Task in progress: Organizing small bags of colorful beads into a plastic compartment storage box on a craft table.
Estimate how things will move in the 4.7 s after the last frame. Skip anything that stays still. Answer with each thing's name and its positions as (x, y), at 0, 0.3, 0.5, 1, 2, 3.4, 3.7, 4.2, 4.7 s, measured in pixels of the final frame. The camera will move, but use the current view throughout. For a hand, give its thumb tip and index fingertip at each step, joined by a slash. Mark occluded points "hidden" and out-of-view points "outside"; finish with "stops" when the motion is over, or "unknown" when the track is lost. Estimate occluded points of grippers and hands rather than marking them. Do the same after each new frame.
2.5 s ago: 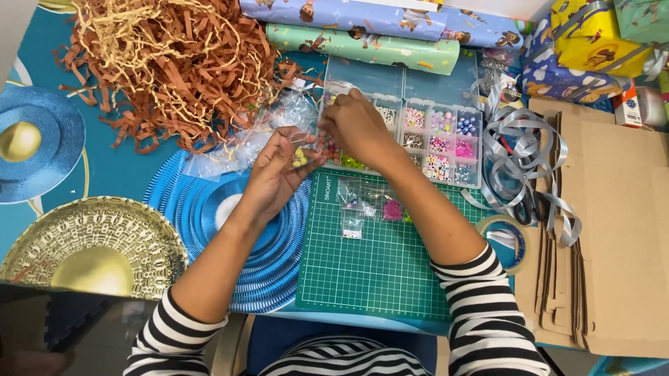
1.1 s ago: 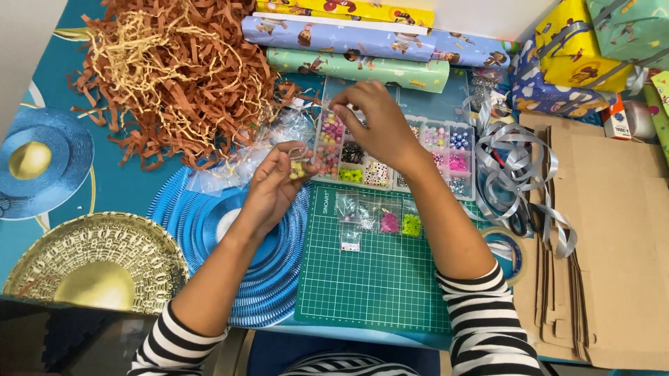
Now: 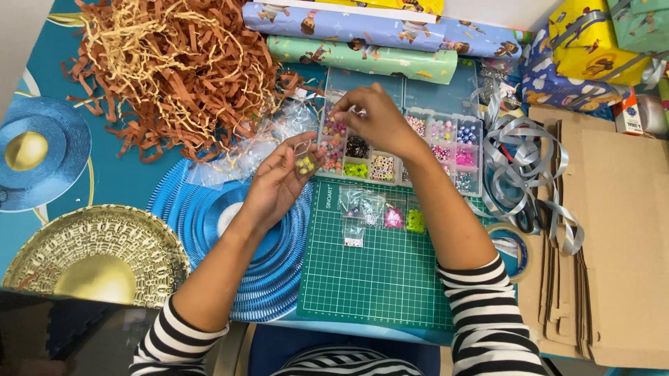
small clear bag of yellow beads: (304, 162) (309, 164) (309, 165) (302, 162) (307, 163) (321, 158) (321, 159) (326, 173) (326, 175)
left hand: (290, 147)/(312, 133) (297, 153)/(318, 141) (301, 153)/(320, 142) (291, 148)/(298, 144) (295, 149)/(305, 147) (316, 160)/(323, 145) (322, 166)/(320, 155) (318, 162)/(320, 157) (327, 167)/(326, 169)
right hand: (332, 116)/(334, 116) (315, 141)/(313, 140) (311, 156)/(312, 155) (327, 112)/(325, 118) (351, 137)/(341, 141) (319, 143)/(325, 144) (316, 155)/(323, 156) (326, 169)/(334, 162) (323, 164)/(323, 152)

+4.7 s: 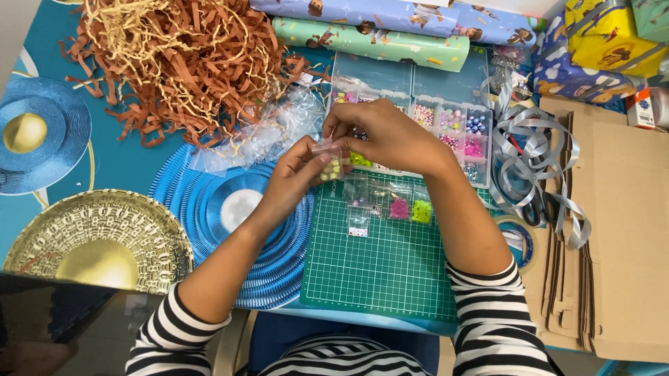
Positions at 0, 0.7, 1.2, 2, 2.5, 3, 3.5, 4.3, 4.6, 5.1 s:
small clear bag of yellow beads: (330, 163) (331, 152) (327, 155) (302, 150) (310, 163) (322, 176) (359, 194) (363, 210) (362, 215) (365, 221)
left hand: (332, 154)/(330, 157) (330, 157)/(330, 141) (302, 141)/(321, 135) (323, 150)/(313, 132) (329, 164)/(332, 150) (340, 184)/(340, 165) (354, 188)/(355, 185) (363, 201)/(365, 200) (365, 204)/(366, 207) (367, 210)/(367, 213)
right hand: (328, 151)/(328, 138) (331, 132)/(327, 125) (327, 143)/(325, 131) (342, 106)/(340, 105) (324, 135)/(324, 114) (339, 180)/(344, 173) (370, 185)/(367, 167) (371, 204)/(373, 201) (367, 211)/(370, 211) (376, 207)/(372, 213)

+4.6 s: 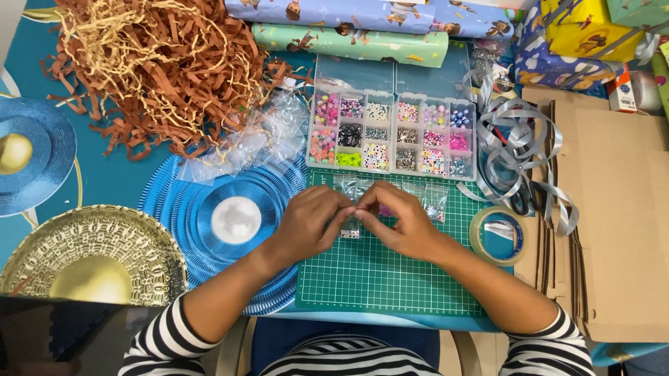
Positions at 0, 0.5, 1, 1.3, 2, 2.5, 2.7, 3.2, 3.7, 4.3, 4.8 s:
small clear bag of yellow beads: (351, 217) (355, 222) (386, 220) (373, 225) (373, 227) (374, 231) (372, 235) (370, 229) stops
left hand: (352, 207)/(353, 209) (354, 212)/(354, 215) (369, 231)/(368, 206) (358, 227)/(362, 213) (363, 239)/(371, 213) (353, 242)/(356, 225) (351, 241)/(355, 224) (299, 137)/(302, 112) (311, 83)/(310, 65) (190, 14)/outside (327, 66)/(317, 59)
right hand: (354, 213)/(356, 213) (362, 209)/(359, 215) (392, 208)/(389, 205) (379, 223)/(377, 213) (374, 229)/(375, 220) (381, 224)/(377, 215) (379, 226)/(374, 213) (376, 224)/(367, 214) (381, 219)/(370, 217) (386, 219)/(376, 213) (386, 217)/(378, 215)

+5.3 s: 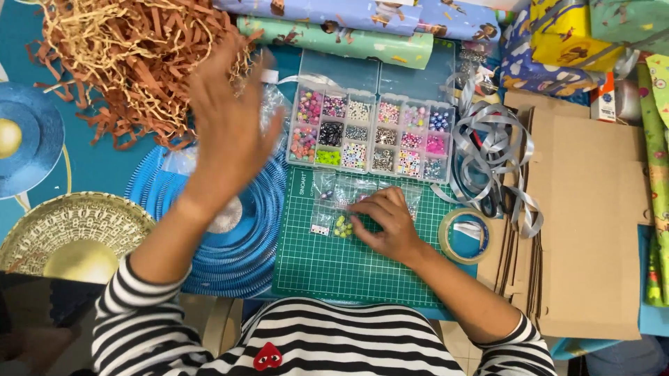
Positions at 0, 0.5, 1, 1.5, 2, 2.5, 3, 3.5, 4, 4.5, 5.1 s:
small clear zip bag: hidden hidden hidden hidden (228, 148) (303, 207) (353, 238) (359, 253) (354, 246) (357, 250) (349, 252)
left hand: (286, 98)/(268, 43) (324, 233)/(325, 228) (312, 206)/(313, 193) (261, 143)/(255, 126) (242, 131)/(235, 134) (305, 212)/(299, 204) (361, 242)/(359, 234) (349, 237)/(352, 244) (349, 242)/(346, 233) (358, 260)/(368, 228) (355, 271)/(374, 238)
right hand: (348, 219)/(349, 209) (335, 229)/(339, 217) (394, 196)/(390, 193) (439, 170)/(428, 179) (426, 192)/(416, 193) (354, 270)/(357, 229) (362, 238)/(360, 232) (363, 246)/(366, 239) (355, 248)/(360, 234) (356, 256)/(359, 249) (350, 265)/(347, 257)

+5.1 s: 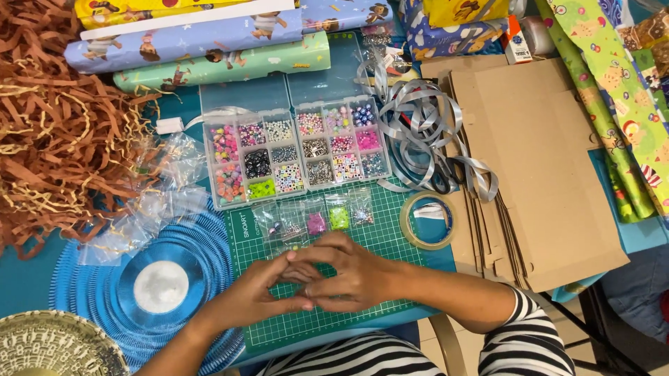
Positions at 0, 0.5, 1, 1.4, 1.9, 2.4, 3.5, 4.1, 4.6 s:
small clear zip bag: (303, 289) (301, 292) (230, 237) (232, 230) (245, 226) (243, 228) (249, 236) (235, 229) (200, 219)
left hand: (313, 309)/(324, 265) (309, 309)/(319, 292) (234, 246)/(233, 212) (237, 233)/(229, 209) (250, 231)/(244, 209) (250, 230)/(244, 209) (257, 241)/(250, 217) (233, 234)/(234, 212) (201, 225)/(199, 205)
right hand: (309, 302)/(305, 294) (307, 307)/(305, 294) (362, 178)/(358, 167) (350, 149)/(337, 140) (339, 147)/(334, 147) (344, 144)/(335, 147) (302, 193)/(306, 181) (311, 174)/(306, 178) (278, 155)/(277, 161)

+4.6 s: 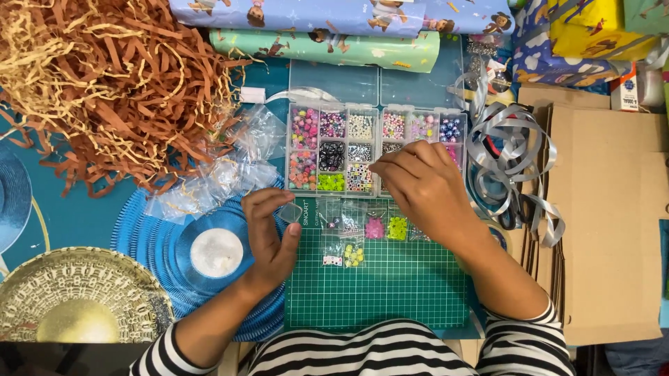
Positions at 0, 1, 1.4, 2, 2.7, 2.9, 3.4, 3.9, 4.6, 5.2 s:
small clear zip bag: (292, 214) (288, 209) (301, 206) (312, 214) (336, 239) (329, 252) (339, 256) (357, 244) (351, 245) (349, 260)
left hand: (292, 221)/(292, 199) (281, 210)/(286, 195) (303, 209)/(293, 187) (318, 219)/(309, 199) (338, 244)/(326, 225) (338, 247)/(326, 230) (346, 265)/(334, 234) (343, 251)/(346, 243) (341, 242)/(344, 244) (349, 253)/(348, 252)
right hand: (380, 167)/(376, 172) (520, 151)/(522, 147) (349, 167)/(347, 158) (340, 153)/(333, 151) (341, 238)/(332, 233) (336, 241)/(328, 234) (352, 254)/(348, 240) (371, 234)/(369, 231) (359, 239)/(359, 238) (349, 253)/(350, 247)

